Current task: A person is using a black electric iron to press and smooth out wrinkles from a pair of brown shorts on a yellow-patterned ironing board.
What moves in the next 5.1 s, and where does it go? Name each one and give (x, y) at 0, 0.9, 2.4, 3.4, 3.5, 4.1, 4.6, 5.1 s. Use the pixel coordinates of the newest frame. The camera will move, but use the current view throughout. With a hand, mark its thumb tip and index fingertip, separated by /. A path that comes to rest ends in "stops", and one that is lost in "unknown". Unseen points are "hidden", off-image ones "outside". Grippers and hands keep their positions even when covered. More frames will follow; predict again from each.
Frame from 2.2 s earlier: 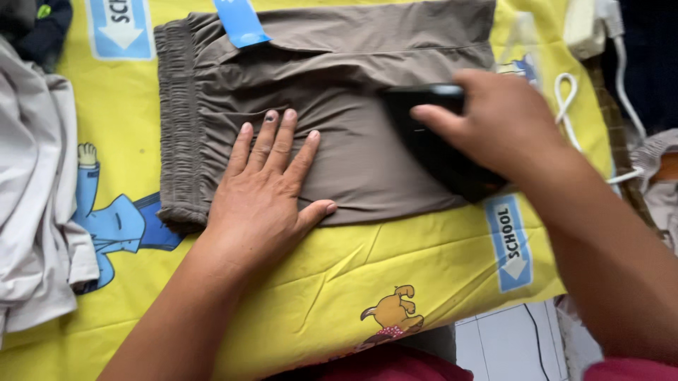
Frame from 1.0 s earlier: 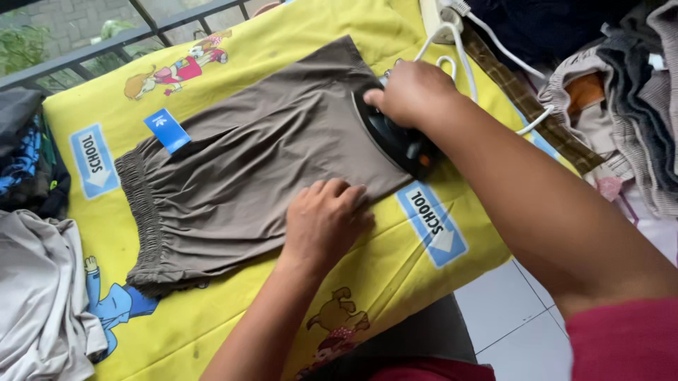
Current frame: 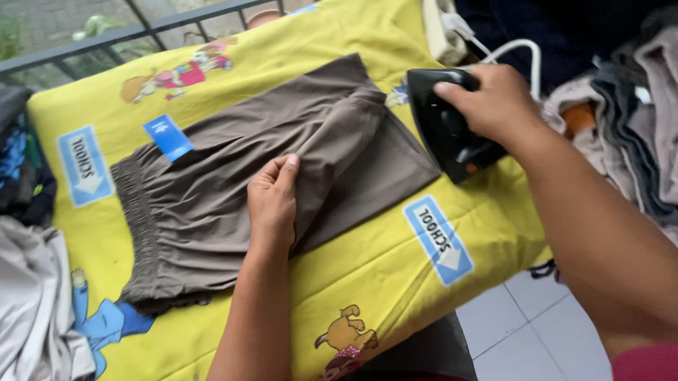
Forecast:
black electric iron: (456, 122) (385, 149) (370, 132) (393, 141) (393, 141) (393, 141) (360, 140) (387, 169)
brown shorts: (275, 185) (259, 192) (269, 182) (288, 186) (289, 190) (283, 185) (274, 179) (279, 168)
left hand: (294, 157)/(301, 160) (257, 152)/(258, 152) (267, 114)/(255, 125) (240, 126)/(237, 127) (238, 119)/(239, 125) (234, 118)/(220, 95) (275, 241)/(275, 230) (221, 167)/(221, 162)
right hand: (440, 86)/(454, 93) (352, 114)/(379, 125) (345, 91)/(367, 87) (335, 57)/(326, 49) (334, 69)/(328, 60) (324, 59)/(339, 48) (323, 112)/(326, 93) (363, 185)/(348, 152)

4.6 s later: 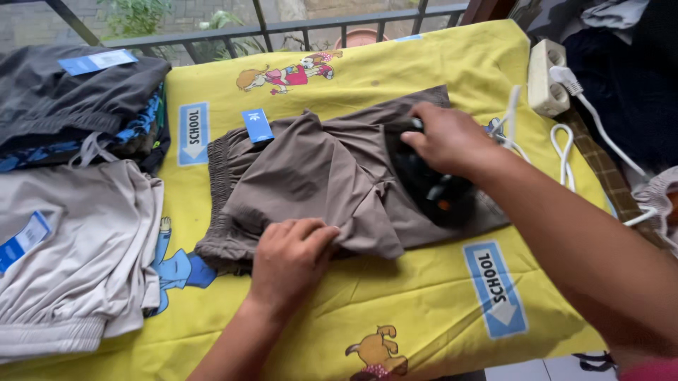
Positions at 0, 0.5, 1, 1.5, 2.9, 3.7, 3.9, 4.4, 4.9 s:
black electric iron: (432, 169) (453, 203) (458, 202) (413, 220) (317, 259) (419, 179) (408, 148) (408, 149) (390, 143)
brown shorts: (339, 185) (338, 184) (331, 189) (326, 191) (311, 202) (332, 188) (333, 183) (343, 178) (345, 180)
left hand: (333, 242)/(336, 231) (303, 164)/(304, 159) (274, 270)/(257, 242) (249, 264)/(245, 260) (225, 260)/(232, 250) (257, 257)/(246, 246) (257, 189)/(246, 177) (280, 184)/(276, 186) (373, 177)/(352, 191)
right hand: (406, 136)/(412, 119) (429, 212)/(422, 178) (428, 213)/(430, 179) (381, 245)/(376, 211) (270, 287)/(274, 241) (387, 164)/(404, 141) (369, 133)/(387, 113) (378, 135)/(383, 115) (360, 131)/(366, 111)

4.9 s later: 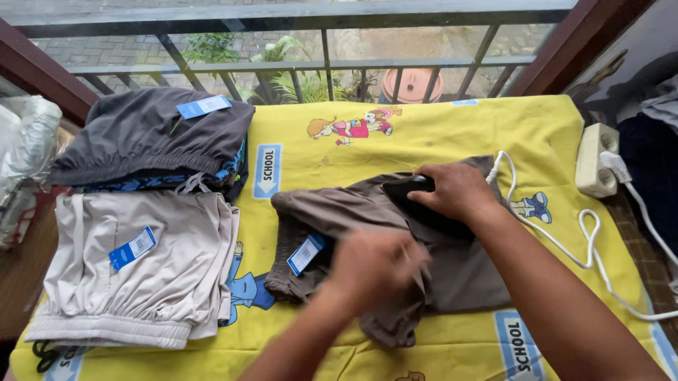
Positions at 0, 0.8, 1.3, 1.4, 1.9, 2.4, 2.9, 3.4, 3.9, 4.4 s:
black electric iron: (434, 203) (434, 203) (432, 201) (432, 202) (429, 219) (373, 199) (341, 197) (402, 198) (474, 199) (464, 240)
brown shorts: (397, 246) (389, 242) (392, 243) (390, 243) (389, 243) (384, 239) (386, 239) (382, 241) (394, 241) (394, 241)
left hand: (423, 253)/(404, 261) (334, 208)/(321, 214) (318, 202)/(313, 184) (313, 205)/(316, 183) (325, 187)/(323, 190) (303, 202)/(311, 185) (296, 192)/(298, 170) (356, 215)/(348, 184) (358, 221)/(356, 190) (356, 220)/(354, 190)
right hand: (412, 196)/(418, 176) (415, 200)/(415, 178) (415, 200)/(415, 178) (416, 198)/(415, 176) (415, 224)/(409, 202) (356, 195)/(358, 177) (325, 199)/(332, 184) (379, 195)/(386, 179) (452, 174)/(467, 166) (441, 219)/(459, 204)

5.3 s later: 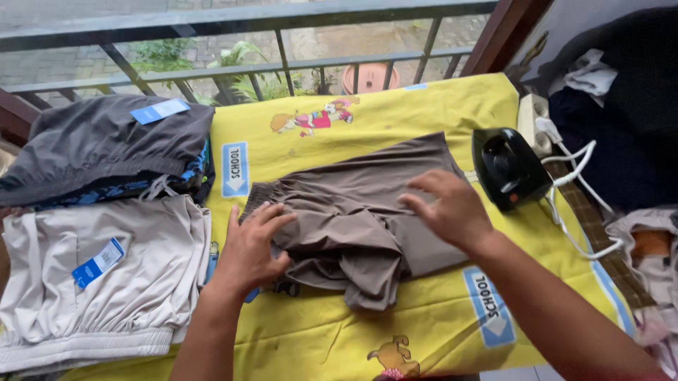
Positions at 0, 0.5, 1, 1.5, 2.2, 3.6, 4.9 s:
black electric iron: (511, 167) (504, 163) (506, 145) (512, 151) stops
brown shorts: (360, 220) (360, 220) (376, 220) (373, 221) (363, 214) (370, 218) (361, 213)
left hand: (284, 258)/(297, 217) (281, 232)/(295, 217) (289, 212)/(300, 199) (294, 180)/(297, 177) (285, 179)/(276, 155) (281, 204)/(272, 186) (253, 191)/(255, 177)
right hand: (402, 195)/(408, 184) (497, 144)/(521, 137) (501, 161)/(534, 153) (419, 228)/(444, 198) (413, 189)/(438, 174) (462, 215)/(475, 211) (429, 132)/(428, 133)

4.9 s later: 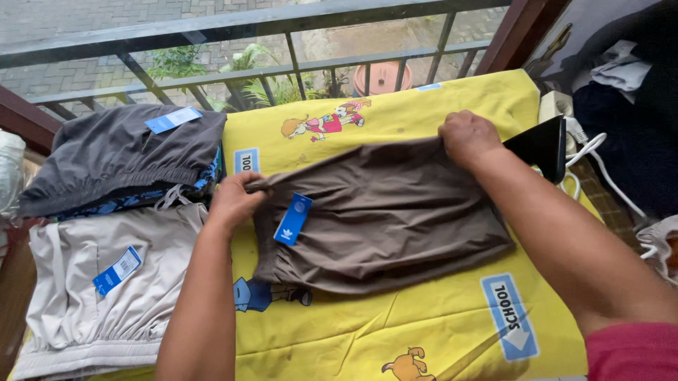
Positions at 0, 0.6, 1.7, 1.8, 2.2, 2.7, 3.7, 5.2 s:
black electric iron: (540, 148) (540, 148) (523, 153) (520, 151) (429, 231) (449, 188) (386, 175) (314, 203)
brown shorts: (376, 217) (363, 176) (355, 227) stops
left hand: (267, 196)/(269, 182) (256, 237)/(267, 229) (339, 265)/(295, 227) (348, 258)/(314, 221) (382, 248)/(351, 194) (390, 252)/(372, 188) (384, 243)/(349, 193) (288, 296)/(291, 290)
right hand: (447, 132)/(446, 133) (489, 185)/(484, 188) (524, 160)/(541, 150) (522, 147)/(535, 151) (406, 211)/(431, 204) (431, 169)/(454, 164) (359, 164)/(376, 154) (294, 194)/(322, 185)

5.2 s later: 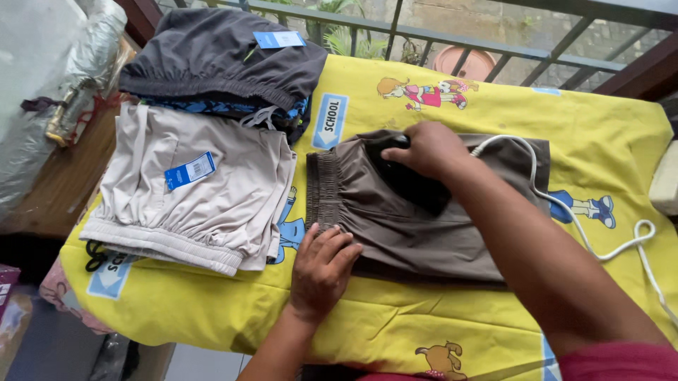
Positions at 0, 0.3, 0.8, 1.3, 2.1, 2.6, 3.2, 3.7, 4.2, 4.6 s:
black electric iron: (408, 169) (479, 222) (412, 244) (383, 245) (364, 233) (348, 174) (486, 182) (503, 232) (520, 257) (546, 179)
left hand: (358, 251)/(361, 247) (350, 257)/(353, 250) (342, 260)/(347, 261) (316, 249)/(321, 222) (350, 243)/(326, 203) (350, 257)/(342, 215) (350, 255)/(345, 213) (439, 238)/(436, 197) (455, 249)/(438, 200) (455, 249)/(438, 201)
right hand: (382, 155)/(412, 155) (454, 200)/(485, 205) (395, 248)/(414, 234) (362, 247)/(383, 235) (339, 229)/(366, 219) (325, 156)/(350, 148) (453, 164)/(471, 152) (481, 200)/(509, 203) (499, 233)/(523, 233) (541, 143)/(568, 154)

